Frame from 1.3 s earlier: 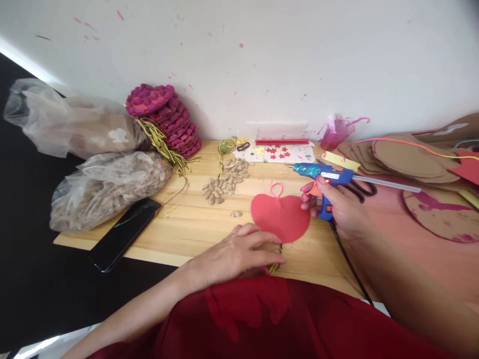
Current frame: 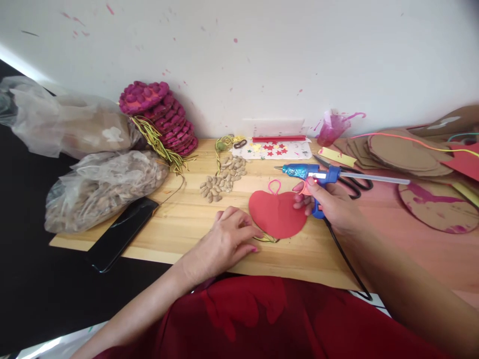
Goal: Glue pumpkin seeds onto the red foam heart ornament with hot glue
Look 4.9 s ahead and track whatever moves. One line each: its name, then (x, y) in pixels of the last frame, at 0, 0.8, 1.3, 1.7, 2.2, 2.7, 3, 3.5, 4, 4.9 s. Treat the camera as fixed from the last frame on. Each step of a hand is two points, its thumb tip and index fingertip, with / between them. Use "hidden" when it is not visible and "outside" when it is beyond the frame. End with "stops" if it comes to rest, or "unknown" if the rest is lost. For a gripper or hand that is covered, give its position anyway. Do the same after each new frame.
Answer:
blue hot glue gun: (315, 176) (313, 176) (317, 174) (318, 173) (317, 175) (306, 182) (309, 180) (315, 178) (327, 173) (326, 173)
left hand: (257, 244)/(262, 236) (247, 232)/(247, 235) (229, 212)/(234, 206) (232, 210)/(232, 210) (231, 209)/(232, 212) (234, 212)/(235, 216) (236, 211)/(236, 214) (228, 206)/(226, 209) (220, 206)/(225, 202) (235, 212)/(238, 213)
right hand: (303, 179)/(297, 190) (302, 178)/(295, 190) (305, 178)/(298, 188) (307, 178)/(298, 187) (307, 181)/(296, 186) (297, 188)/(298, 203) (300, 186)/(295, 194) (304, 183)/(297, 189) (313, 177)/(304, 186) (314, 178)/(303, 188)

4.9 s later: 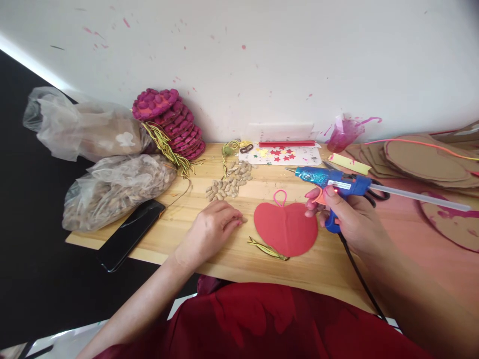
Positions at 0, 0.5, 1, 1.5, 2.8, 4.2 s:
blue hot glue gun: (337, 182) (333, 183) (331, 185) (332, 184) (339, 201) (330, 192)
pale pumpkin seed: (244, 220) (244, 220) (244, 220) (245, 221) (276, 173) (303, 209)
left hand: (239, 219)/(243, 220) (228, 217)/(230, 214) (170, 214)/(168, 210) (241, 219)/(241, 221) (276, 176)/(270, 186) (308, 219)/(311, 202)
right hand: (324, 187)/(311, 197) (320, 188)/(310, 198) (319, 190)/(308, 199) (319, 189)/(309, 198) (327, 209)/(315, 220) (302, 207)/(303, 210)

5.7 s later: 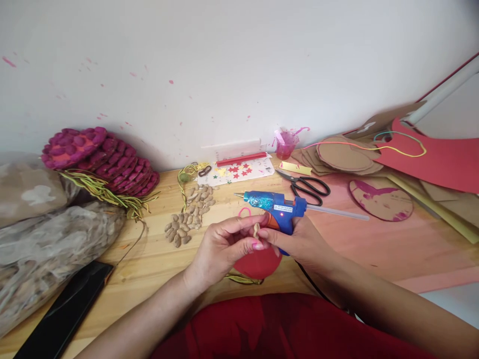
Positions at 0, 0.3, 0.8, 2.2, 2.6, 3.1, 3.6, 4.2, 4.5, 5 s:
blue hot glue gun: (278, 206) (278, 207) (279, 206) (407, 229) (396, 246) stops
black-handled scissors: (297, 182) (297, 182) (297, 182) (297, 182) (297, 182) (294, 189) (271, 232) (270, 232) (270, 234) (288, 232)
pale pumpkin seed: (256, 229) (256, 229) (257, 233) (252, 230) (251, 230) (238, 227) (251, 240) (250, 242) (250, 247) (247, 237)
left hand: (264, 244)/(265, 217) (264, 244)/(263, 221) (262, 248)/(264, 219) (254, 242)/(257, 217) (253, 244)/(258, 219) (232, 238)/(252, 218) (247, 248)/(259, 237) (245, 244)/(259, 237) (244, 249)/(258, 241) (239, 242)/(258, 232)
right hand: (258, 231)/(255, 220) (258, 230)/(256, 227) (261, 226)/(258, 225) (389, 234)/(392, 213) (344, 208)/(339, 198) (304, 199)/(306, 194) (265, 237)/(277, 239) (265, 238)/(279, 243) (262, 243)/(277, 246) (289, 252)/(300, 229)

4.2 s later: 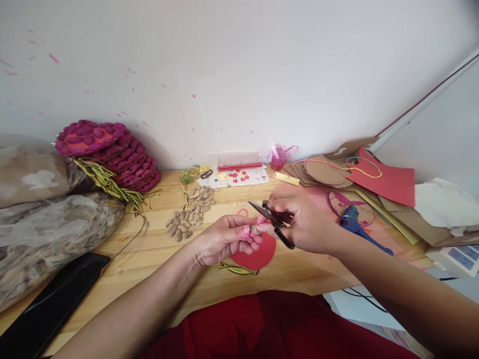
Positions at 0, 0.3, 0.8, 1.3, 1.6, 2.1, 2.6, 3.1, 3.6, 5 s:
black-handled scissors: (272, 219) (273, 221) (284, 223) (278, 226) (279, 223) (275, 216) (270, 215) (272, 218) (282, 211) (285, 233)
pale pumpkin seed: (254, 230) (255, 233) (253, 225) (252, 224) (253, 219) (259, 228) (256, 226) (258, 228) (260, 226) (260, 225)
left hand: (251, 230)/(260, 228) (251, 234)/(260, 230) (248, 227)/(260, 223) (249, 228)/(257, 231) (251, 225)/(256, 222) (256, 221)/(253, 212) (258, 223)/(257, 207) (263, 232)/(259, 217) (261, 226)/(255, 222) (263, 230)/(255, 223)
right hand: (266, 228)/(278, 230) (264, 230)/(276, 232) (284, 241)/(292, 223) (283, 236)/(292, 226) (279, 238)/(293, 227) (277, 227)/(290, 228) (256, 229)/(261, 228) (258, 232)/(260, 231) (262, 223)/(266, 226) (291, 242)/(307, 245)

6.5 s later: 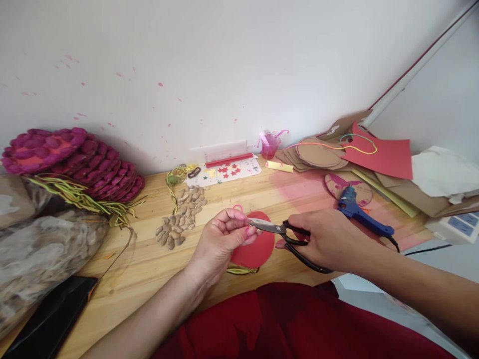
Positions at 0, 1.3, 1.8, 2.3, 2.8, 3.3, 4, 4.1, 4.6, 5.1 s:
black-handled scissors: (283, 230) (285, 222) (283, 226) (284, 231) (282, 231) (282, 232) (280, 231) (280, 231) (279, 227) (285, 181)
left hand: (257, 229)/(243, 220) (254, 226)/(246, 212) (253, 226)/(245, 213) (251, 225)/(243, 219) (250, 223)/(244, 217) (251, 223)/(246, 217) (252, 225)/(246, 217) (252, 224)/(246, 217) (250, 223)/(244, 217) (245, 227)/(247, 221)
right hand: (289, 236)/(307, 241) (288, 233)/(311, 233) (289, 233)/(309, 238) (296, 238)/(310, 241) (290, 242)/(308, 242) (284, 247)/(307, 244) (287, 243)/(308, 244) (287, 243)/(308, 244) (278, 240)/(307, 238) (287, 185)/(295, 187)

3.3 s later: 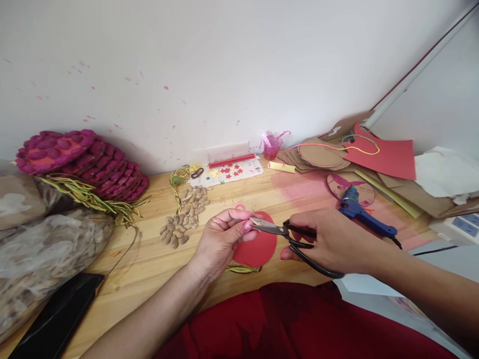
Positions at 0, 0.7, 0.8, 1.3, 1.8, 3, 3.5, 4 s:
blue hot glue gun: (352, 206) (352, 206) (352, 206) (352, 206) (352, 206) (352, 206) (348, 213) (394, 214)
black-handled scissors: (284, 231) (283, 230) (283, 230) (282, 226) (287, 181) stops
pale pumpkin seed: (256, 221) (256, 221) (256, 221) (254, 222) (248, 225) (233, 234) (236, 233) (238, 234)
left hand: (255, 222)/(249, 216) (255, 223)/(249, 217) (255, 223)/(249, 216) (253, 222)/(248, 216) (248, 226)/(250, 221) (229, 228)/(232, 231) (232, 231)/(240, 224) (235, 234)/(235, 229)
right hand: (287, 246)/(310, 244) (290, 243)/(311, 243) (289, 242)/(311, 243) (281, 239)/(310, 238) (289, 185)/(297, 187) (367, 221)/(380, 214) (362, 226)/(376, 216) (401, 218)/(430, 214)

